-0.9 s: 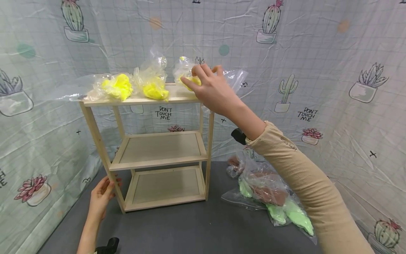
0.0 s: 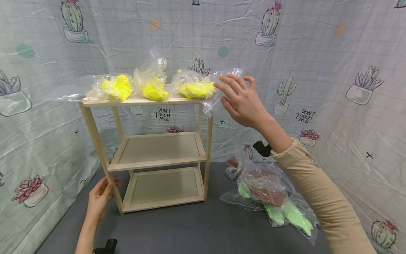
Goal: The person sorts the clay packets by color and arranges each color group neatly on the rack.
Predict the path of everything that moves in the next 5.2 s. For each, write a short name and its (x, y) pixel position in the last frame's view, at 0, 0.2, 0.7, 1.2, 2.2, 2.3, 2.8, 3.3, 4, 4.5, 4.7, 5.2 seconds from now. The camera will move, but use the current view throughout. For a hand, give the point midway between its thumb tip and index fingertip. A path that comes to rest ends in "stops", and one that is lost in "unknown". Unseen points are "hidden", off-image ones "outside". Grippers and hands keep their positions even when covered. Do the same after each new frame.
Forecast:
yellow clay packet: (197, 89) (196, 89) (187, 89) stops
brown clay packet: (269, 195) (269, 195) (269, 195) (269, 195) (269, 195) (269, 195) (265, 194) (264, 192) (263, 191) (262, 190) (261, 189) (257, 185)
right hand: (216, 90) (210, 96) (194, 100) (197, 99) (247, 163) (249, 169) (253, 190) (254, 194) (252, 196) (252, 194) (256, 196) (253, 189)

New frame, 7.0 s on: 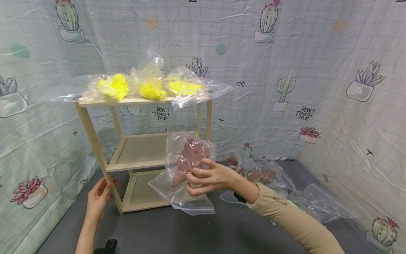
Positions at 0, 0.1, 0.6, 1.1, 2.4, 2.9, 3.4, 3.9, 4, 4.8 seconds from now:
brown clay packet: (190, 161) (188, 159) (172, 157) (164, 155) (168, 151) (150, 151) (135, 152) stops
right hand: (187, 182) (185, 180) (165, 174) (161, 167) (166, 166) (148, 166) (135, 165) (146, 162) (154, 164) (205, 175)

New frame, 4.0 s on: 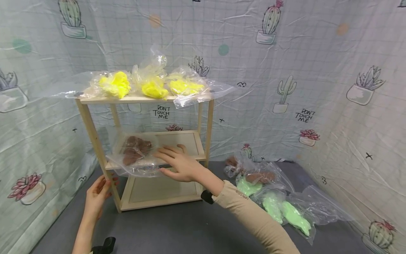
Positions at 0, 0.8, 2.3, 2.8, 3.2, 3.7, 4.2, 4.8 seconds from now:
brown clay packet: (260, 177) (260, 177) (260, 176) (260, 176) (260, 176) (259, 175) (258, 174) (254, 169)
right hand: (154, 163) (205, 175) (248, 180) (250, 182) (248, 183) (251, 183) (246, 179) (246, 180)

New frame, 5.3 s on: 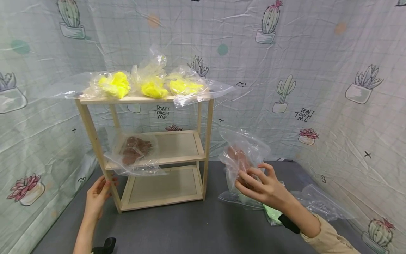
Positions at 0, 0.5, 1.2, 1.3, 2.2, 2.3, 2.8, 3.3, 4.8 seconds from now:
brown clay packet: (240, 160) (226, 153) (186, 156) (182, 155) (164, 140) (164, 139) (164, 143) stops
right hand: (239, 182) (227, 184) (192, 186) (189, 183) (165, 158) (164, 155) (161, 155) (165, 158) (210, 174)

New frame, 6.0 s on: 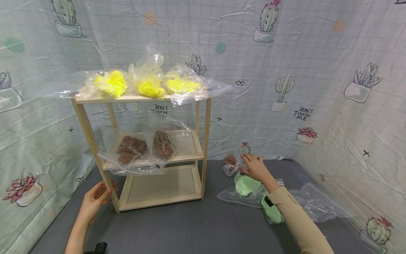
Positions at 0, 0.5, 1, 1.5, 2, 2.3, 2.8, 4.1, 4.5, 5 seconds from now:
brown clay packet: (232, 164) (232, 164) (231, 166) (231, 168) (230, 170) (230, 169) (231, 162) (231, 164) (226, 162) (205, 150)
right hand: (240, 163) (232, 163) (228, 167) (228, 170) (228, 173) (227, 170) (229, 164) (238, 169) (236, 171) (213, 161)

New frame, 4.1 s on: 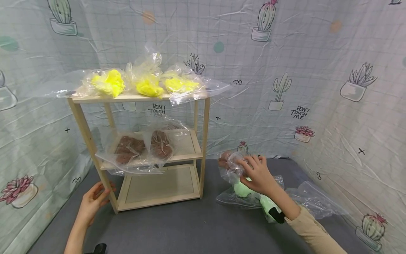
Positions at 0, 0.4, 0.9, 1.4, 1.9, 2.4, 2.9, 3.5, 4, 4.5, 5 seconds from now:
brown clay packet: (230, 163) (226, 161) (205, 150) (172, 134) (170, 129) (179, 132) (178, 141) (182, 140) stops
right hand: (237, 168) (235, 170) (212, 161) (177, 141) (174, 135) (174, 134) (177, 147) (175, 150) (178, 155) (199, 168) (236, 173)

